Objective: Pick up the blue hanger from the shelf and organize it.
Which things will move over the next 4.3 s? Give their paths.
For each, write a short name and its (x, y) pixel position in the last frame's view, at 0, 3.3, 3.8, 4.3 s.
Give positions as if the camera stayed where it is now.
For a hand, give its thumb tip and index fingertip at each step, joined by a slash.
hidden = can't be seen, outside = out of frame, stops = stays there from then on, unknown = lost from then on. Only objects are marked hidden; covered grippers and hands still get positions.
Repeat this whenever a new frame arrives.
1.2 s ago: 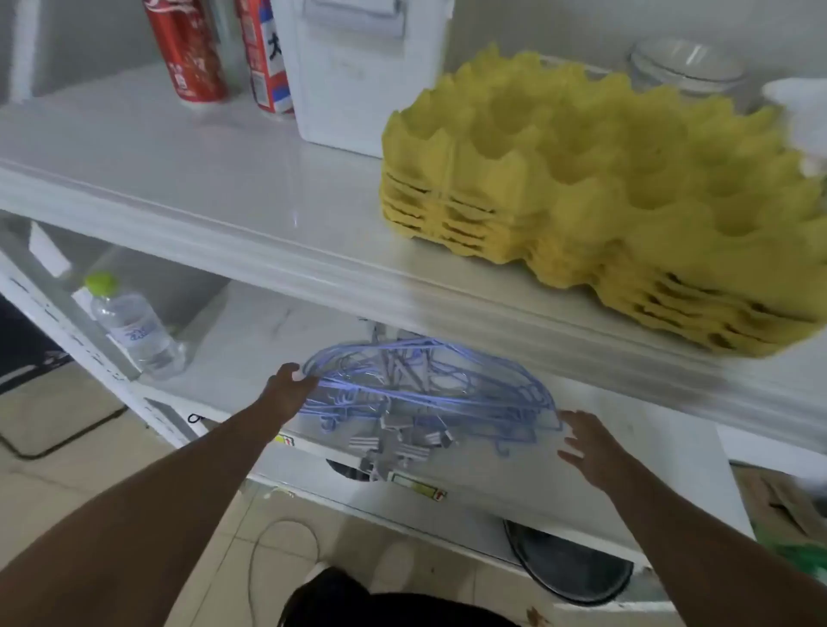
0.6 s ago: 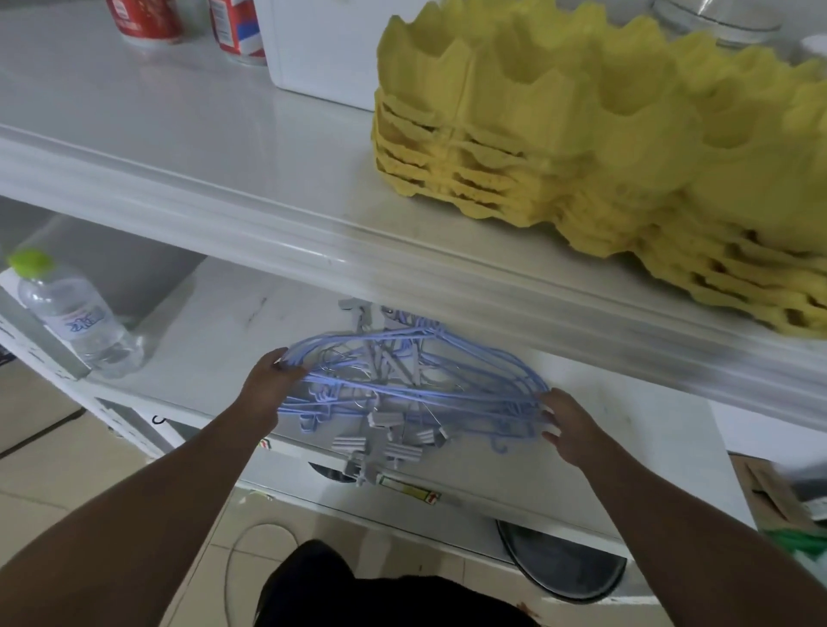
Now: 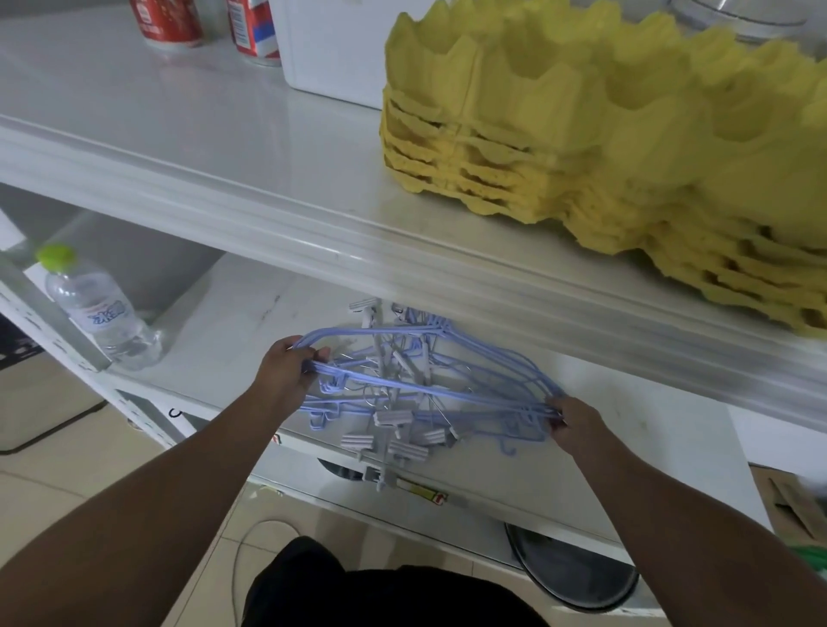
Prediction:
blue plastic hangers: (430, 367) (636, 484) stops
left hand: (312, 355)/(312, 347) (522, 477)/(502, 460) (474, 462)/(483, 477) (337, 436)/(333, 432)
right hand: (544, 403)/(549, 403) (794, 543)/(791, 545) (680, 462)/(666, 461) (457, 427)/(459, 431)

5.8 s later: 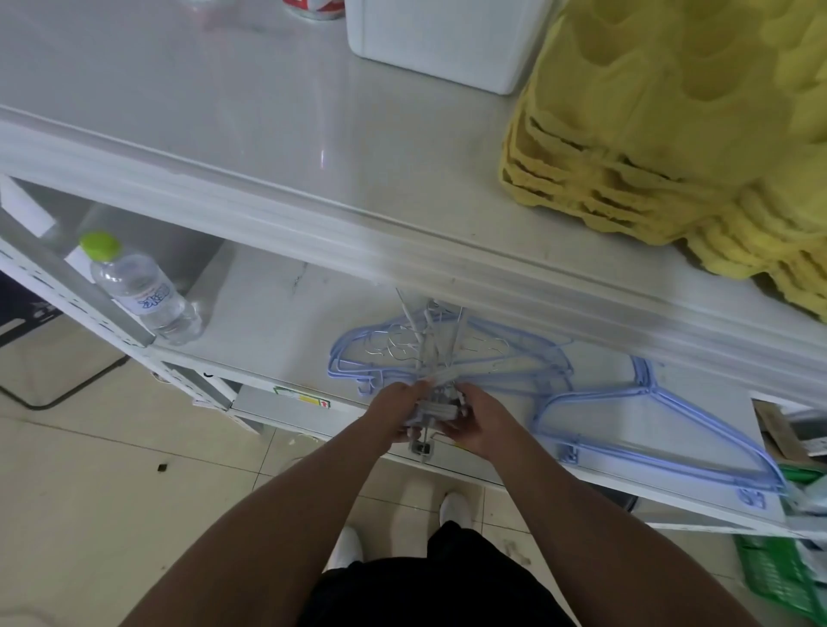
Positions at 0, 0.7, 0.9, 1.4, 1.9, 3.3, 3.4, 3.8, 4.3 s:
white clip hangers: (433, 368) (439, 362) (437, 362) (438, 351) (418, 333) (264, 295) (266, 292) (264, 291) (259, 286)
left hand: (431, 379)/(430, 401) (441, 370)/(439, 387) (437, 373)/(436, 388) (437, 364)/(430, 382) (418, 342)/(414, 362) (263, 320)/(264, 336) (262, 323)/(261, 324) (261, 330)/(243, 315) (269, 322)/(264, 306)
right hand: (449, 387)/(446, 398) (449, 376)/(442, 375) (448, 379)/(442, 376) (447, 371)/(439, 371) (427, 350)/(420, 349) (277, 326)/(273, 329) (279, 328)/(275, 331) (281, 334)/(279, 341) (283, 337)/(297, 330)

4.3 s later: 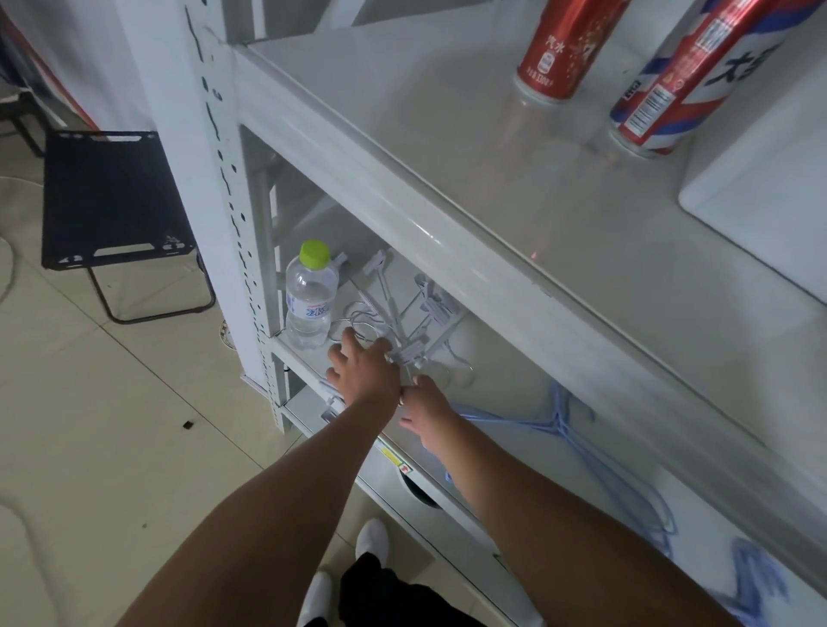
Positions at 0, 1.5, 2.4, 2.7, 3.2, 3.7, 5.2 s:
blue plastic hangers: (562, 459) (562, 459) (545, 482) (533, 473) (531, 472) (532, 471) (696, 600)
white clip hangers: (401, 330) (374, 345) stops
left hand: (393, 366)/(394, 348) (479, 489)/(490, 453) (483, 496)/(478, 489) (469, 487)/(469, 487) (445, 495)/(455, 507) (452, 490)/(454, 497) (601, 592)/(629, 607)
right hand: (399, 386)/(406, 380) (604, 584)/(606, 588) (540, 535)/(549, 541) (577, 516)/(577, 529) (653, 516)/(649, 537) (670, 546)/(666, 546) outside

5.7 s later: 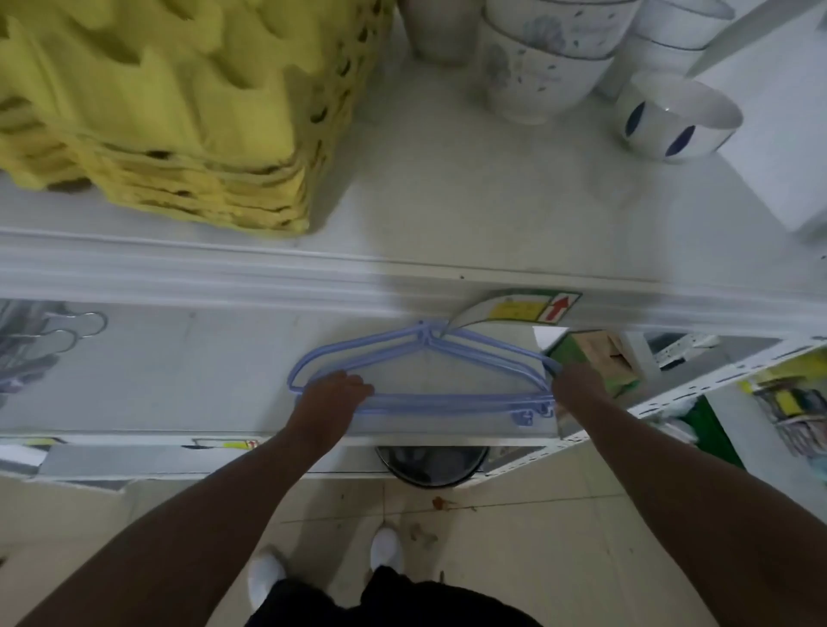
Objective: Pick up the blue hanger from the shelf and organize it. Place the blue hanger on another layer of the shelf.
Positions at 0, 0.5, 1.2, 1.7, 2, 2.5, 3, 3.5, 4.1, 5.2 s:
blue plastic hangers: (439, 380) (439, 380) (432, 383) (420, 392) (418, 393) (416, 393) (412, 394) (412, 394) (414, 392) (387, 462)
blue plastic hangers: (424, 366) (425, 374) (432, 375) (420, 386) (417, 387) (415, 387) (411, 389) (411, 389) (414, 386) (391, 454)
left hand: (337, 419)/(364, 405) (356, 398)/(367, 404) (327, 391)/(305, 378) (301, 397)/(286, 410) (302, 402)/(297, 410) (298, 406)/(294, 408) (279, 410)/(300, 394) (296, 412)/(301, 394) (283, 369)/(294, 390) (211, 353)/(227, 369)
right hand: (563, 375)/(561, 381) (550, 386)/(551, 385) (530, 390)/(548, 389) (533, 397)/(548, 404) (533, 401)/(538, 406) (517, 392)/(516, 393) (509, 386)/(514, 398) (517, 377)/(510, 379) (529, 371)/(520, 370) (609, 533)/(595, 524)

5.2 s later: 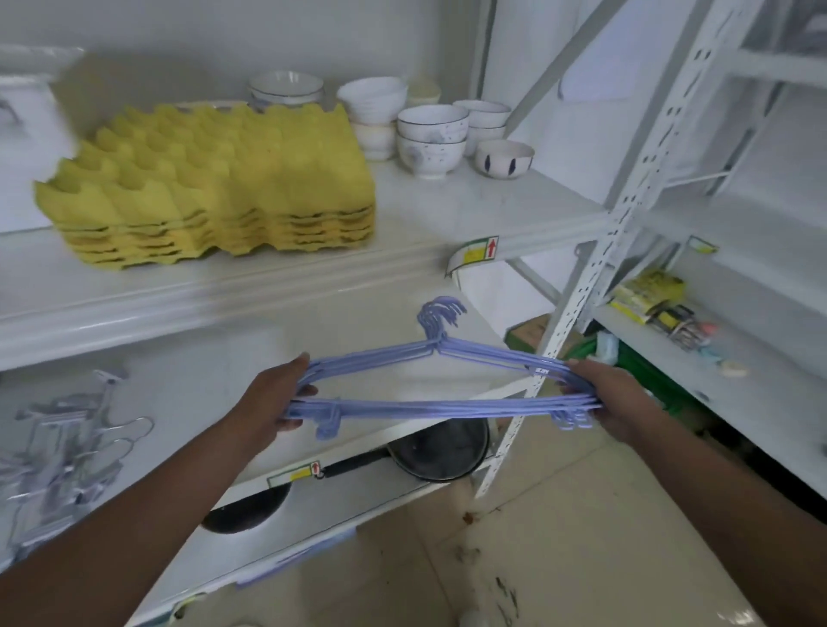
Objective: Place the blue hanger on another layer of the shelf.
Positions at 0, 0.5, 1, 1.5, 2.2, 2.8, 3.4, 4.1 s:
blue plastic hangers: (437, 380) (581, 402) (794, 421) outside outside outside outside (772, 181)
blue plastic hangers: (437, 376) (581, 397) (794, 417) outside outside outside outside (771, 180)
left hand: (307, 352)/(313, 368) (425, 341)/(429, 360) (586, 337)/(586, 353) (716, 281)/(708, 297) (723, 207)/(727, 217) (732, 191)/(727, 202) (738, 167)/(739, 176) (685, 180)/(683, 189)
right hand: (570, 365)/(564, 373) (749, 418)/(735, 429) outside outside outside outside outside outside

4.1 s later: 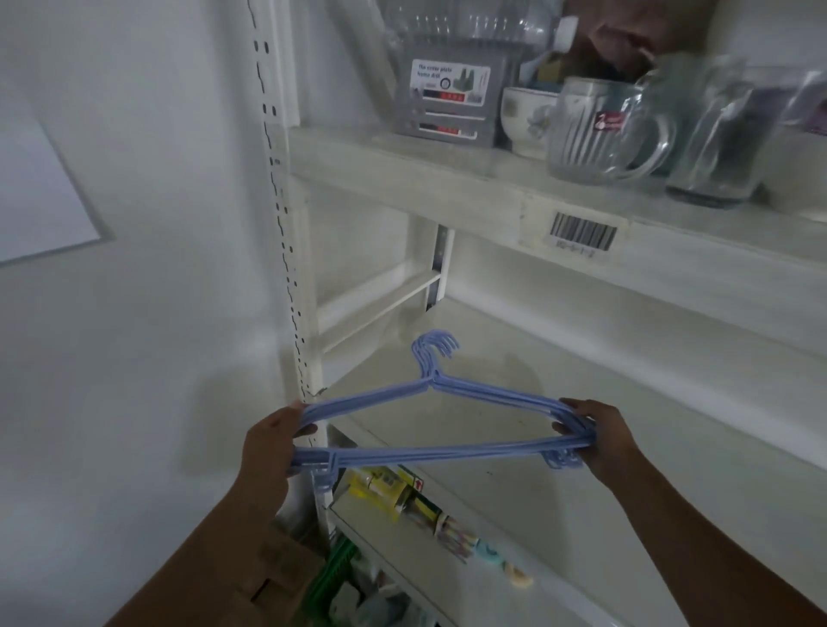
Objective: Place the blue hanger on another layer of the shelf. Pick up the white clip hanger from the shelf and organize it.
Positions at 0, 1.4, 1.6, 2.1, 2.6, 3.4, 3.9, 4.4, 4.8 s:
blue plastic hangers: (435, 418) (439, 387) (442, 384) (448, 373) (449, 376) (440, 379) (440, 379) hidden hidden
blue plastic hangers: (435, 414) (439, 385) (441, 382) (448, 371) (448, 373) (440, 376) (440, 376) hidden hidden
left hand: (300, 403)/(310, 411) (345, 445)/(348, 445) (360, 443)/(357, 449) (389, 440)/(383, 433) (394, 440)/(383, 428) (335, 388)/(321, 391) (217, 403)/(204, 408) outside outside
right hand: (571, 410)/(561, 405) (485, 412)/(505, 409) (447, 423)/(456, 419) (446, 425)/(453, 419) (439, 432)/(445, 421) (455, 370)/(464, 353) (330, 383)/(338, 369) (77, 529)/(78, 498) outside

